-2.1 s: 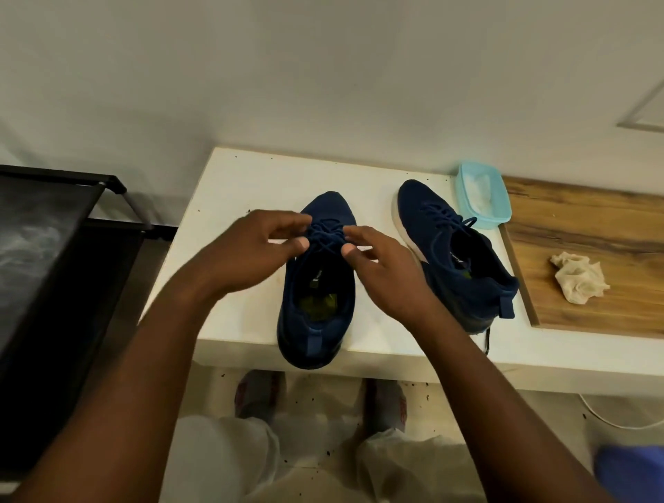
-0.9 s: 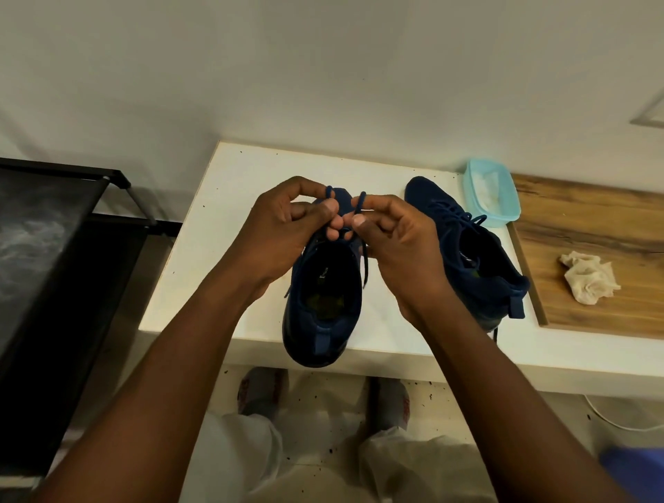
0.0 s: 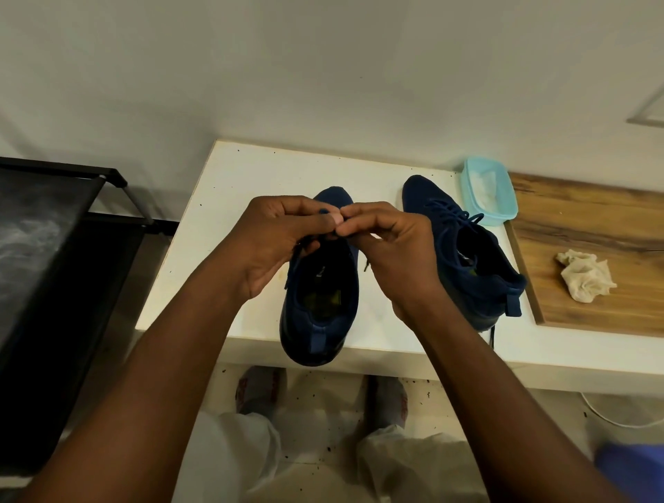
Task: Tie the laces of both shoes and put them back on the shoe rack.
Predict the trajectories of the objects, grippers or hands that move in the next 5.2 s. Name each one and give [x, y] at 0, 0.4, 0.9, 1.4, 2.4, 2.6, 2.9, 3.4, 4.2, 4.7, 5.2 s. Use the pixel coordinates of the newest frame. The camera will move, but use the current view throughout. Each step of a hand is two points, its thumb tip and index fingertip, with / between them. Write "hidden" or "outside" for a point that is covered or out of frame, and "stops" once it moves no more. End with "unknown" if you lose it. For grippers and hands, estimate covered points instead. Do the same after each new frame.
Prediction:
navy blue sneaker (left foot): [321, 278] [319, 278] [321, 278] [321, 278] [318, 276] [321, 277] [316, 265] [300, 246] [307, 241] stops
navy blue sneaker (right foot): [464, 250] [464, 250] [464, 250] [464, 250] [464, 250] [464, 250] [464, 250] [464, 250] [461, 252] [414, 281] [418, 284]
left hand: [334, 219]/[338, 214] [318, 220]/[324, 213] [330, 223]/[317, 224] [288, 230]/[286, 233] [322, 295]/[307, 230] [315, 275]/[304, 225] [281, 254]/[286, 224] [282, 235]/[268, 223] [484, 265]/[444, 235] [379, 266]/[375, 264] [392, 222]/[419, 189]
right hand: [347, 231]/[341, 222] [356, 216]/[340, 214] [363, 212]/[348, 233] [376, 221]/[361, 237] [332, 249]/[368, 214] [337, 269]/[355, 222] [359, 258]/[369, 213] [330, 234]/[332, 226] [482, 265]/[481, 236] [437, 284]/[445, 275] [499, 209]/[471, 181]

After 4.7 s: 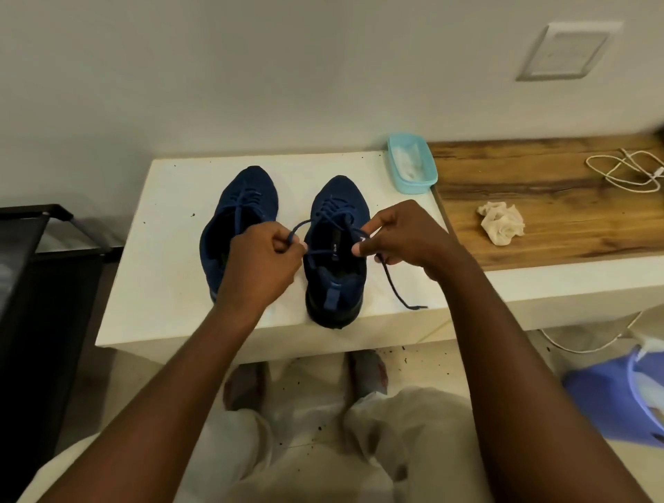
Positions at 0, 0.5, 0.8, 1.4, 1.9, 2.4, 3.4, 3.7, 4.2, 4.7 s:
navy blue sneaker (right foot): [337, 252] [330, 252] [327, 251] [323, 252] [323, 251] [322, 252] [333, 251] stops
left hand: [302, 245]/[299, 243] [295, 202]/[313, 170] [312, 164]/[322, 177] [312, 182]/[320, 198] [311, 181]/[316, 174] [300, 180]/[292, 172] [253, 201]/[255, 196] [318, 218]/[320, 198] [305, 206]/[306, 217] [320, 196]/[325, 187]
right hand: [356, 251]/[364, 242] [381, 175]/[358, 156] [341, 163]/[340, 163] [325, 178]/[313, 160] [335, 164]/[325, 166] [334, 184]/[322, 178] [418, 207]/[411, 203] [366, 217]/[350, 196] [369, 214]/[369, 223] [354, 181]/[339, 185]

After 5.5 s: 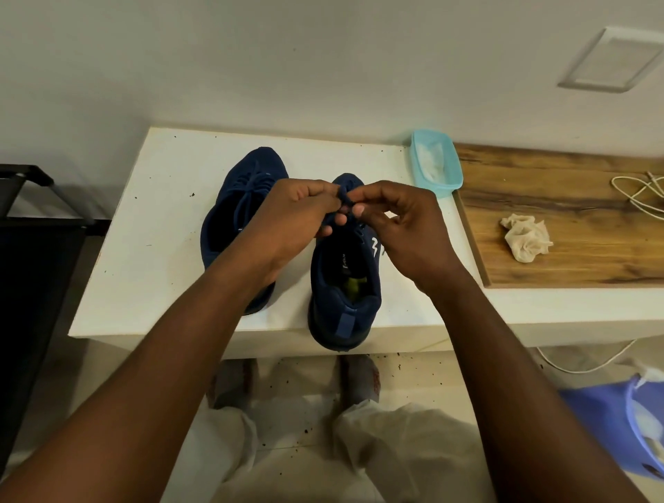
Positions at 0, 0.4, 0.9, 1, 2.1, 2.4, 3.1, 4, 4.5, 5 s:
left hand: [335, 197]/[353, 201] [347, 211]/[360, 198] [344, 203]/[347, 197] [343, 209]/[344, 197] [320, 199]/[313, 208] [318, 177]/[325, 186] [324, 193]/[320, 198] [339, 230]/[340, 211] [347, 228]/[347, 208] [340, 218]/[347, 211]
right hand: [357, 207]/[351, 195] [359, 205]/[357, 193] [362, 213]/[354, 206] [362, 208]/[361, 199] [409, 190]/[386, 203] [400, 180]/[380, 191] [399, 185]/[383, 199] [349, 226]/[354, 219] [361, 203]/[357, 198] [346, 221]/[341, 207]

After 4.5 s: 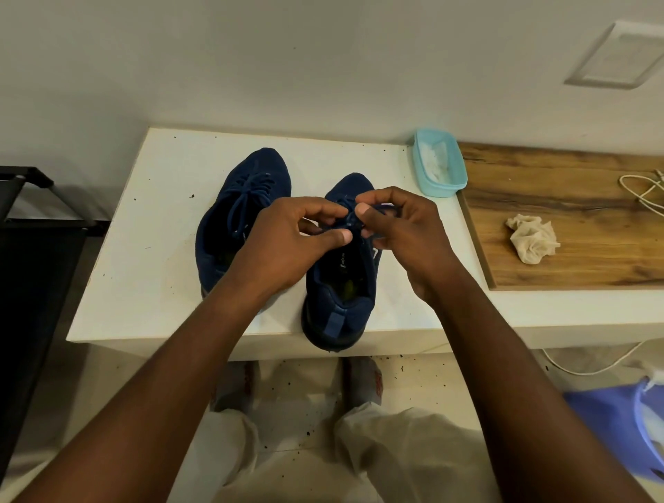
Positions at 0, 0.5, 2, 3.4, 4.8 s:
navy blue sneaker (left foot): [236, 221] [236, 221] [236, 221] [219, 241] outside
navy blue sneaker (right foot): [341, 263] [341, 263] [343, 263] [355, 247] [207, 34]
left hand: [349, 231]/[348, 210] [341, 221]/[348, 214] [335, 257]/[334, 210] [262, 294]/[243, 252] [165, 111]/[142, 116]
right hand: [363, 205]/[359, 200] [348, 223]/[343, 209] [344, 256]/[368, 211] [341, 318]/[342, 265] [246, 168]/[190, 112]

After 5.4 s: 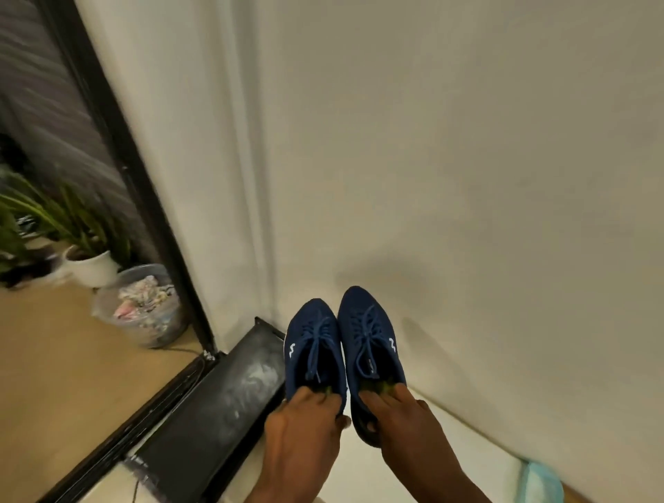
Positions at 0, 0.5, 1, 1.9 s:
navy blue sneaker (left foot): [314, 359] [245, 449] outside [221, 494]
navy blue sneaker (right foot): [370, 358] [301, 403] [276, 488] [247, 464]
left hand: [356, 417]/[338, 410] outside outside outside
right hand: [377, 458]/[358, 415] [352, 492]/[323, 469] outside [253, 479]/[249, 464]

